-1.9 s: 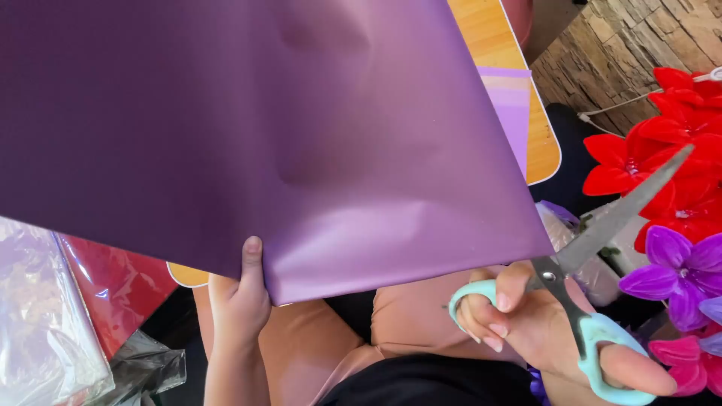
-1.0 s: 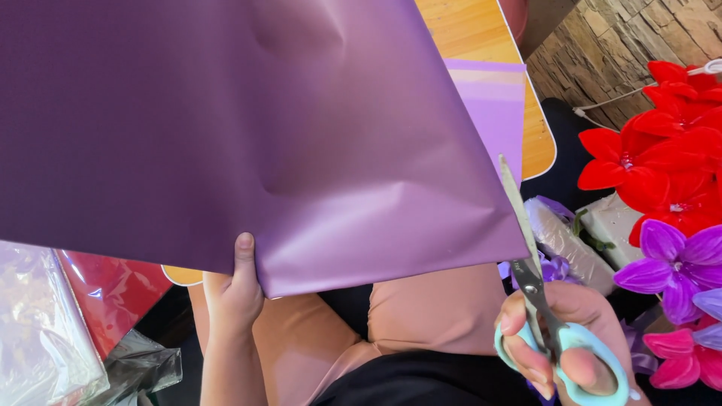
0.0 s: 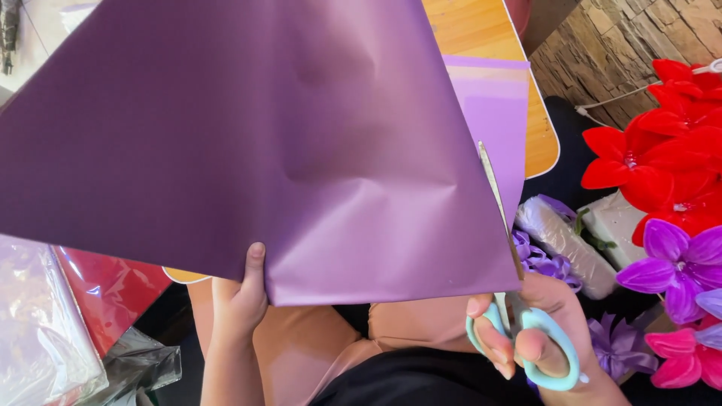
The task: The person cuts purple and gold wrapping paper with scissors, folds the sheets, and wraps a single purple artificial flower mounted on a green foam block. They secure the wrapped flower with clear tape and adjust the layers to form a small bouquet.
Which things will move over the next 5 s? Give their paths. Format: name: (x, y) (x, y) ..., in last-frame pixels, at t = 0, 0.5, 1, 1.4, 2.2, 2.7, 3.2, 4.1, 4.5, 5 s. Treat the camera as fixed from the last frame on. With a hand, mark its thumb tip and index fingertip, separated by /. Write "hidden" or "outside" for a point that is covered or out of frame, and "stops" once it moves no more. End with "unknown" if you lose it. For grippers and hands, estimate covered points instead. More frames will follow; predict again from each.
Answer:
scissors with mint handles: (513, 280) (529, 252) (513, 239) (520, 224) (513, 209) (506, 191) (528, 165) (517, 130) (496, 79) (526, 65)
purple and gold wrapping paper sheets: (282, 147) (316, 152) (325, 156) (358, 167) (377, 198) (388, 211) (421, 221) (405, 207) (393, 181) (416, 168)
left hand: (255, 245)/(243, 221) (268, 249)/(259, 222) (276, 246)/(271, 222) (278, 255)/(274, 230) (282, 269)/(283, 247) (282, 277)/(294, 278) (281, 301)/(299, 302) (301, 260)/(317, 263) (307, 237)/(319, 239) (286, 250)/(268, 245)
right hand: (529, 349)/(471, 310) (578, 310)/(487, 305) (523, 293)/(493, 300) (547, 266)/(480, 215) (515, 242)/(468, 227) (512, 203)/(459, 205) (552, 180)/(489, 152) (516, 138)/(501, 173) (468, 128)/(475, 112) (503, 127)/(528, 114)

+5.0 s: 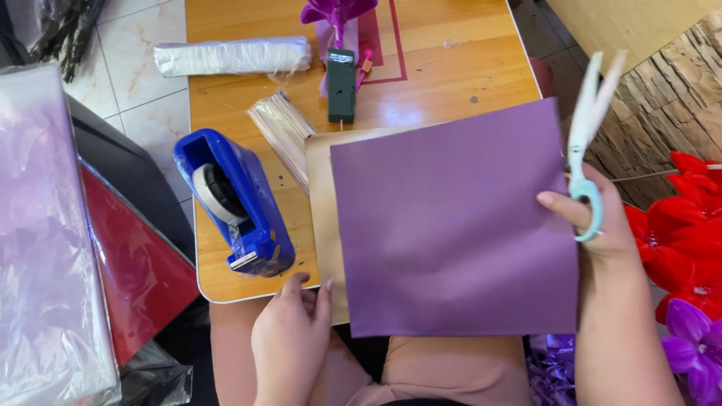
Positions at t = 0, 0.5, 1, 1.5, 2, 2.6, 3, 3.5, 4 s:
scissors with mint handles: (578, 156) (664, 191) (568, 179) (522, 200) (524, 217) stops
purple and gold wrapping paper sheets: (453, 223) (514, 263) (420, 230) (244, 124) (445, 237) (446, 251) (434, 254) (455, 223) (510, 168)
left hand: (328, 286)/(308, 278) (366, 265)/(358, 236) (344, 261)/(348, 241) (329, 253)/(323, 237) (454, 320)/(462, 301) (382, 289)/(391, 266) (392, 252)/(370, 231) (397, 236)/(396, 213) (422, 210)/(429, 199)
right hand: (541, 198)/(564, 190) (636, 227)/(618, 176) (538, 204)/(554, 180) (485, 239)/(488, 221) (539, 271)/(491, 227) (506, 265)/(502, 229) (448, 281)/(481, 226) (459, 271)/(517, 204) (445, 233)/(493, 189)

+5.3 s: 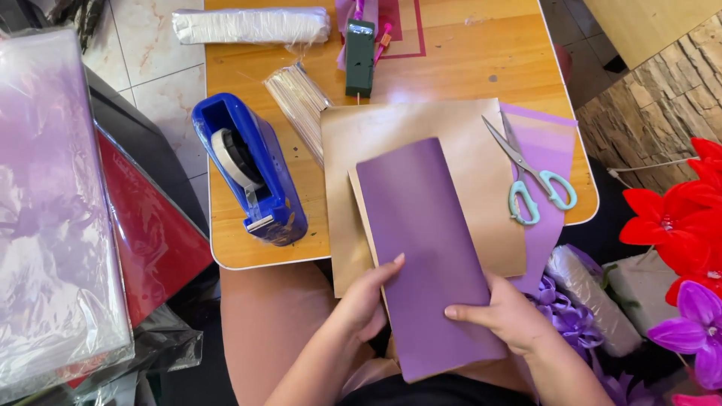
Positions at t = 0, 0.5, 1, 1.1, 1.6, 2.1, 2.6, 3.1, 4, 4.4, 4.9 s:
scissors with mint handles: (522, 165) (522, 165) (522, 165) (522, 165) (521, 166) (561, 188) (501, 343) (493, 274) (481, 278) (489, 281) (494, 279)
purple and gold wrapping paper sheets: (426, 259) (432, 274) (558, 220) (568, 218) (406, 144) (388, 144) (337, 123) (355, 136) (342, 141) (363, 146) (367, 148)
left hand: (402, 257)/(421, 257) (412, 276)/(421, 278) (445, 235)/(453, 225) (446, 224)/(453, 217) (408, 185)/(401, 199) (391, 189)/(393, 190) (356, 171)/(358, 169) (372, 196)/(368, 189) (367, 204)/(356, 188) (383, 217)/(374, 204) (387, 222)/(380, 215)
right hand: (447, 311)/(445, 272) (468, 273)/(456, 265) (462, 250)/(477, 229) (448, 225)/(463, 206) (524, 202)/(549, 174) (544, 246)/(544, 187) (535, 402)/(472, 373) (539, 334)/(454, 301) (510, 338)/(458, 313) (502, 330)/(454, 304) (502, 321)/(465, 308)

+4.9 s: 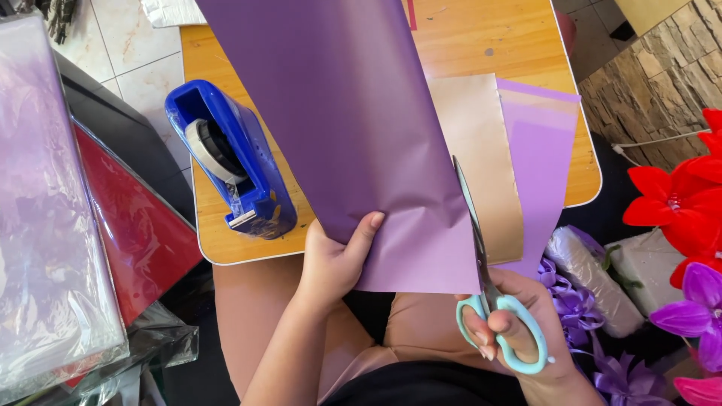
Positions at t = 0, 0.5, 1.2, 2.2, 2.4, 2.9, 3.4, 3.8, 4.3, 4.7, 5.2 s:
scissors with mint handles: (486, 277) (495, 253) (513, 226) (511, 201) (509, 196) (515, 186) (667, 130) (574, 192) (602, 123) (542, 134) (541, 137)
purple and gold wrapping paper sheets: (352, 135) (375, 144) (417, 167) (438, 205) (436, 207) (446, 217) (468, 266) (497, 213) (552, 164) stops
gold and purple wrapping paper sheets: (474, 167) (474, 167) (474, 167) (474, 167) (474, 167) (474, 167) (474, 167) (474, 167) (393, 178) (391, 185) (386, 259)
left hand: (376, 214)/(369, 206) (392, 224)/(387, 208) (415, 243)/(412, 232) (431, 273)/(409, 295) (431, 273)/(414, 294) (434, 282)/(427, 293) (439, 317)/(429, 297) (465, 274)/(458, 258) (332, 250)/(315, 240) (343, 237)/(336, 260) (319, 305)/(323, 310)
right hand: (496, 319)/(459, 302) (515, 299)/(486, 307) (518, 273)/(512, 292) (525, 235)/(491, 247) (530, 224)/(480, 224) (526, 209)/(496, 227) (693, 156)/(615, 154) (531, 233)/(552, 209) (592, 152)/(615, 129) (554, 175)/(578, 148) (512, 226)/(506, 211)

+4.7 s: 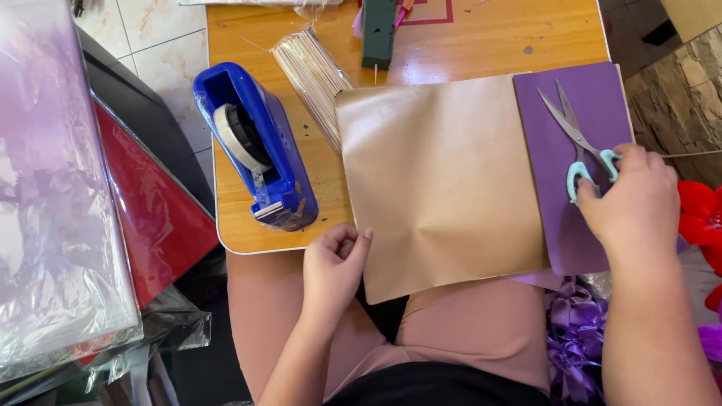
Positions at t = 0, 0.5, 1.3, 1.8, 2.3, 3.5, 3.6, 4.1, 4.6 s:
scissors with mint handles: (579, 138) (597, 148) stops
gold and purple wrapping paper sheets: (442, 186) (428, 260) (437, 244) (506, 90) (534, 101) (534, 201) (529, 210) (490, 216) (460, 226)
left hand: (368, 233)/(360, 256) (339, 300)/(343, 306) (370, 273)/(380, 270) (383, 170)/(378, 158) (406, 166)/(406, 176) (440, 209)/(452, 207) (433, 212)/(446, 217) (432, 221)/(443, 224) (419, 206)/(446, 211)
right hand: (588, 181)/(615, 155) (543, 232)/(536, 215) (527, 258)/(523, 243) (651, 167)/(707, 119) (652, 169)/(638, 176) (552, 262)/(546, 257) (546, 273)/(553, 254) (543, 303)/(552, 257) (486, 323)/(446, 294)

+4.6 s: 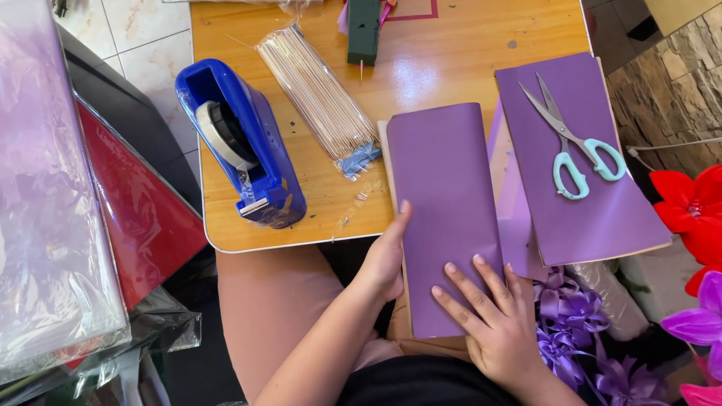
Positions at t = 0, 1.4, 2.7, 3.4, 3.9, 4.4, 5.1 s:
scissors with mint handles: (565, 133) (565, 133) (567, 189) (452, 315) (456, 297) (458, 291) (467, 273)
gold and purple wrapping paper sheets: (444, 221) (486, 215) (377, 127) (360, 107) (363, 119) (364, 124) (382, 136)
left hand: (407, 202)/(434, 207) (449, 245)/(451, 251) (375, 161)/(385, 162) (357, 134)/(368, 125) (348, 146)/(359, 131) (345, 150)/(357, 137) (360, 164)/(370, 154)
right hand: (475, 317)/(434, 290) (470, 255)/(484, 231) (575, 244)/(533, 191) (471, 362)/(416, 309) (490, 346)/(435, 293) (482, 343)/(444, 306) (475, 313)/(444, 290)

